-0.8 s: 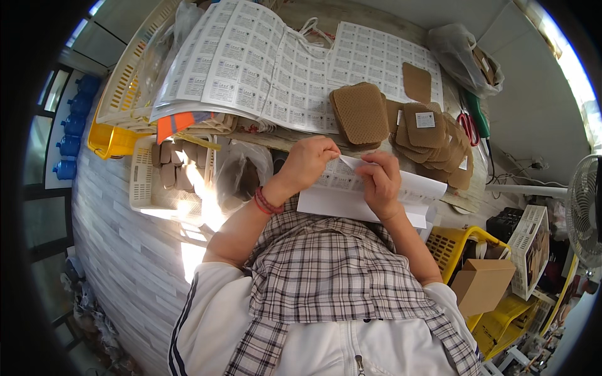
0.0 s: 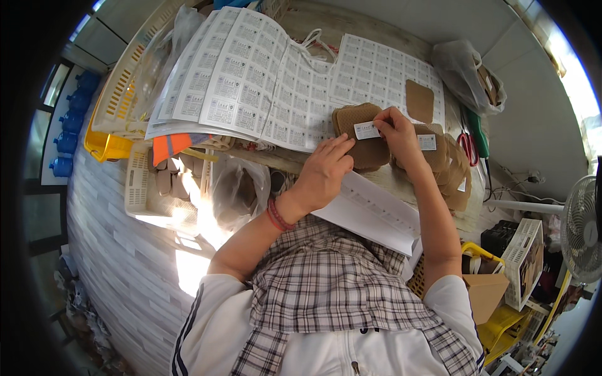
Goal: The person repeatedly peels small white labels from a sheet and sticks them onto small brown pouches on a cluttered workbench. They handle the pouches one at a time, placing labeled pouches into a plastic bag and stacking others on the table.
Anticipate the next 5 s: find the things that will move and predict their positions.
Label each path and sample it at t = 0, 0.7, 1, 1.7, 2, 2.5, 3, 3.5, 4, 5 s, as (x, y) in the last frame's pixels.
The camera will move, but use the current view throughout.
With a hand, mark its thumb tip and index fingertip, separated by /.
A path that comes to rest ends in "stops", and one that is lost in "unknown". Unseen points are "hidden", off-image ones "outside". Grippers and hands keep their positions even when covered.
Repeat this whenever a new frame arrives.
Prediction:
white label backing sheet: (367, 209) (367, 209) (367, 209) (367, 209) (367, 209) (361, 215) (362, 224) (363, 221) (367, 218) (365, 211)
small white label: (367, 131) (364, 129) (363, 132) (362, 132) (370, 128) (432, 139) stops
small brown pouch: (362, 134) (362, 134) (362, 134) (362, 134) (368, 137) (421, 151) (426, 149) stops
small white label: hidden hidden hidden hidden hidden hidden (327, 177) (328, 185) (334, 193) (362, 128)
left hand: (346, 167)/(344, 166) (346, 166)/(344, 167) (345, 167)/(345, 167) (345, 165)/(340, 167) (344, 163)/(342, 164) (340, 169)/(339, 168) (323, 178)/(329, 173) (323, 179)/(329, 179) (328, 182)/(326, 180) (340, 168)/(338, 169)
right hand: (376, 122)/(378, 122) (373, 121)/(376, 120) (372, 122)/(376, 120) (377, 121)/(378, 116) (390, 122)/(394, 119) (404, 159)/(415, 145) (344, 186)/(345, 182) (335, 196)/(338, 193) (343, 209)/(340, 209) (371, 119)/(372, 119)

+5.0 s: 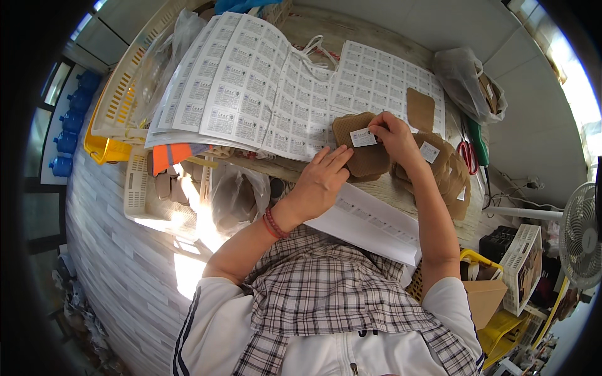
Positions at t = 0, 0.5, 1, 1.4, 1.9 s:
small white label: (363, 137) (363, 137) (361, 140) (362, 139) (388, 126)
small brown pouch: (361, 144) (361, 144) (361, 144) (361, 146) (383, 138)
right hand: (372, 128)/(373, 128) (371, 127)/(373, 126) (370, 131)/(372, 122) (376, 129)/(376, 126) (410, 124)/(413, 122)

